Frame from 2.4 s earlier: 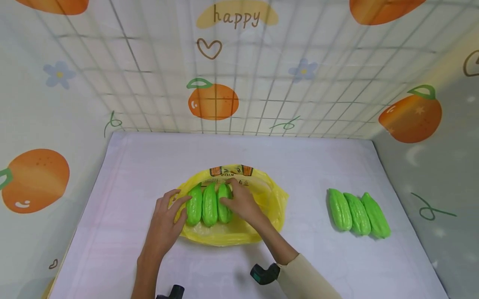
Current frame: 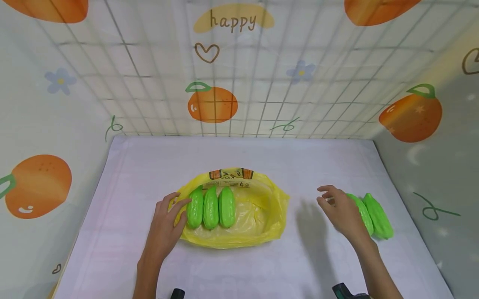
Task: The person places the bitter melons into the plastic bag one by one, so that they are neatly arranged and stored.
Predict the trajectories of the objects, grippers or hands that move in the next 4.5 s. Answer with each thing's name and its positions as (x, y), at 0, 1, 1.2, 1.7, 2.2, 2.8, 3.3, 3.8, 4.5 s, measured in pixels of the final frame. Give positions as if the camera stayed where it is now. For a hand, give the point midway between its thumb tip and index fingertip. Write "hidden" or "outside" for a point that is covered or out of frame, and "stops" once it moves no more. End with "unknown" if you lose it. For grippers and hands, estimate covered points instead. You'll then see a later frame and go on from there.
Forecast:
green bitter melon: hidden (339, 210) (339, 210) (338, 211) (336, 210) (337, 211) (337, 211) (332, 205) (316, 197)
right hand: (329, 192) (355, 200) (356, 201) (353, 202) (349, 201) (350, 201) (349, 201) (343, 196) (327, 188)

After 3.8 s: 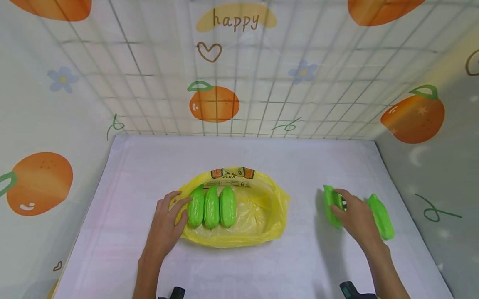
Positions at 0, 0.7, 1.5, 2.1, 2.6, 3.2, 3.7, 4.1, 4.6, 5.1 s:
green bitter melon: (333, 206) (317, 197) (296, 190) (275, 188) (253, 200) (246, 204) (242, 206) stops
right hand: (344, 197) (328, 188) (308, 181) (287, 180) (265, 191) (258, 193) stops

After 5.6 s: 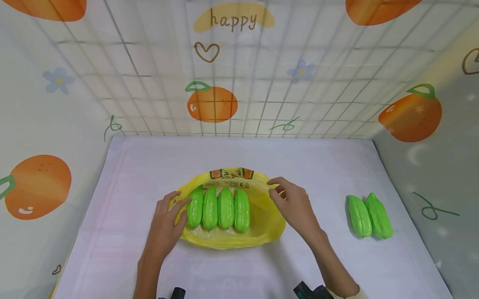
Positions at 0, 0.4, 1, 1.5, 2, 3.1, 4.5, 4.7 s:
green bitter melon: (358, 216) (358, 216) (358, 216) (359, 215) (358, 215) (358, 216) (316, 195) (307, 194)
right hand: (283, 186) (313, 187) (358, 198) (375, 206) (376, 207) (374, 207) (329, 185) (320, 183)

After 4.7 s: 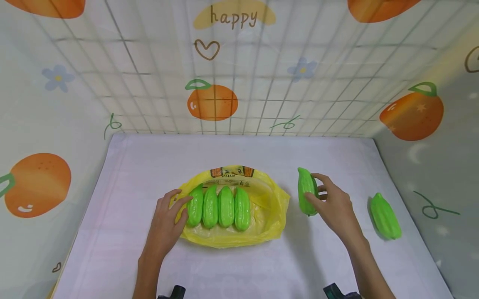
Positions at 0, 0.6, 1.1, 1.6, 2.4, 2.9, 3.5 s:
green bitter melon: (308, 192) (281, 191) (260, 201) (256, 205) stops
right hand: (320, 182) (294, 182) (271, 191) (267, 192) (268, 196) (267, 195) (298, 186)

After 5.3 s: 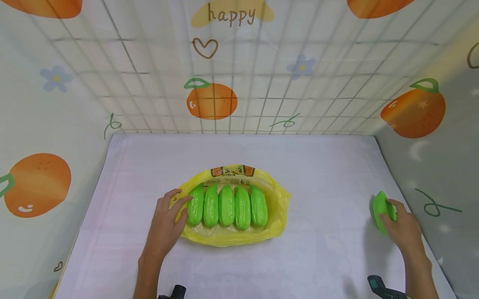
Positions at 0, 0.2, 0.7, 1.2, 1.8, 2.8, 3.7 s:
green bitter melon: (384, 213) (384, 213) (368, 206) (342, 191) (304, 184) (257, 197) hidden
right hand: (398, 204) (397, 204) (381, 197) (354, 183) (317, 175) (269, 187) unknown

